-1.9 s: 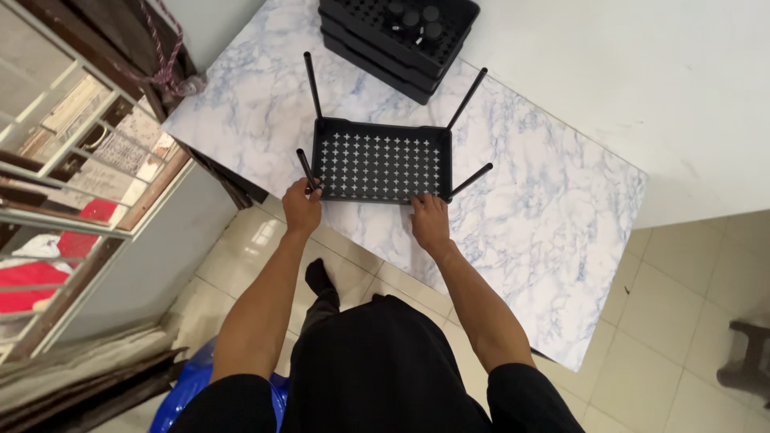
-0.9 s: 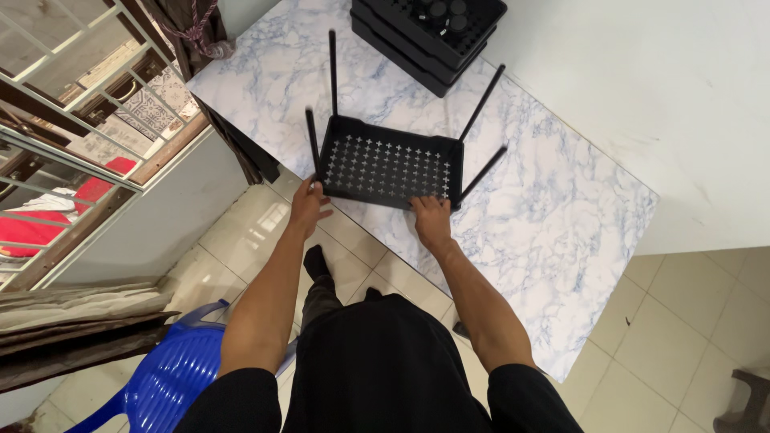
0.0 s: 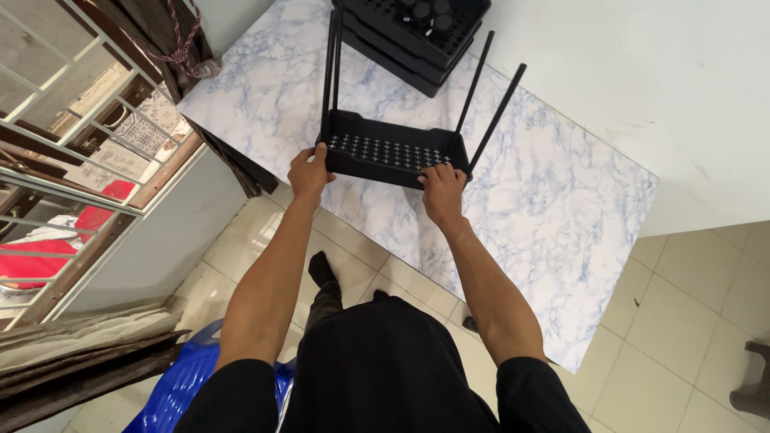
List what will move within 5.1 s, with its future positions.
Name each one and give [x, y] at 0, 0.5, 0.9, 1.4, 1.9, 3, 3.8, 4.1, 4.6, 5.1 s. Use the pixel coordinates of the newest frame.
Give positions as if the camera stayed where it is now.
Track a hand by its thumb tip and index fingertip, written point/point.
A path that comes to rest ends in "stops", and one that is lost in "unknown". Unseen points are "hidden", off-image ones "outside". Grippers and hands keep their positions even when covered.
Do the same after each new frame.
black perforated tray with four rods: [392, 150] [388, 155] [387, 151] [374, 127] [378, 140] [392, 109] [422, 105] [429, 109] [441, 109] [439, 110]
left hand: [322, 143]/[322, 151] [315, 161]/[318, 162] [315, 147]/[312, 153] [299, 107]/[315, 117] [304, 144]/[313, 135] [376, 80]/[356, 56] [434, 109]/[421, 70] [450, 108]/[432, 68] [465, 132]/[447, 72] [443, 103]/[432, 69]
right hand: [421, 176]/[422, 173] [417, 183]/[414, 179] [420, 176]/[416, 172] [415, 165]/[410, 161] [411, 178]/[410, 177] [413, 173]/[412, 164] [408, 178]/[413, 175] [405, 177]/[413, 176] [406, 175]/[410, 169] [406, 176]/[413, 175]

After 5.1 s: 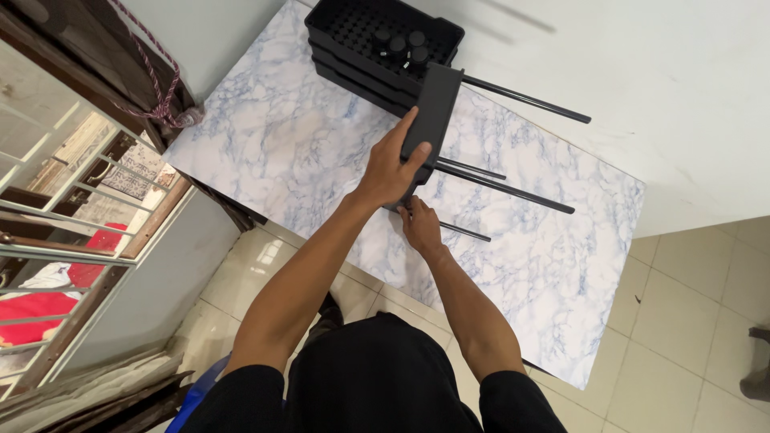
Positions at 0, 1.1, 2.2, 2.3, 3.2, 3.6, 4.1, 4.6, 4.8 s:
black perforated tray with four rods: [426, 140] [430, 138] [414, 134] [394, 138] stops
left hand: [429, 145]/[414, 109] [440, 162]/[419, 113] [403, 139]/[385, 110] [397, 140]/[381, 113] [265, 157]/[262, 144] [250, 148]/[251, 140] [267, 86]/[270, 81] [328, 36]/[330, 30] [342, 36]/[345, 27]
right hand: [399, 208]/[407, 206] [412, 209]/[415, 207] [403, 208]/[416, 208] [394, 216]/[403, 223] [316, 156]/[325, 173] [326, 125]/[331, 137] [344, 67]/[347, 71] [354, 63]/[360, 61] [355, 62]/[357, 63]

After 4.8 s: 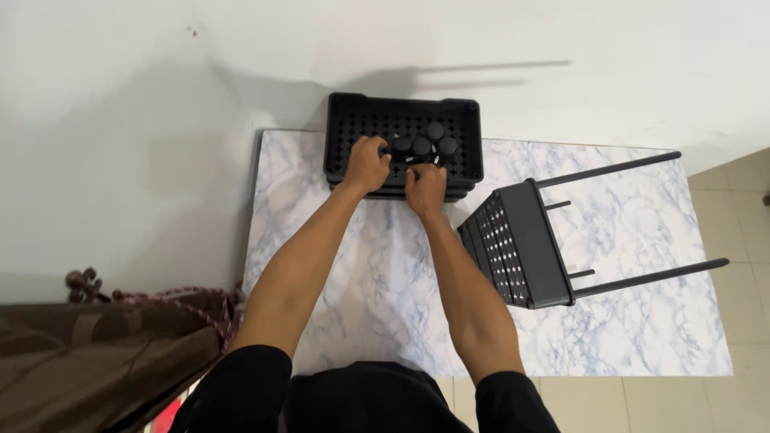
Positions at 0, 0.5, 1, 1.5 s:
black caster wheel: [402, 144] [403, 148] [377, 163] [358, 237]
left hand: [389, 155]/[385, 145] [403, 171]/[405, 141] [377, 158]/[383, 150] [358, 233]/[363, 231]
right hand: [410, 170]/[410, 169] [415, 173]/[413, 169] [408, 173]/[409, 158] [374, 233]/[372, 227]

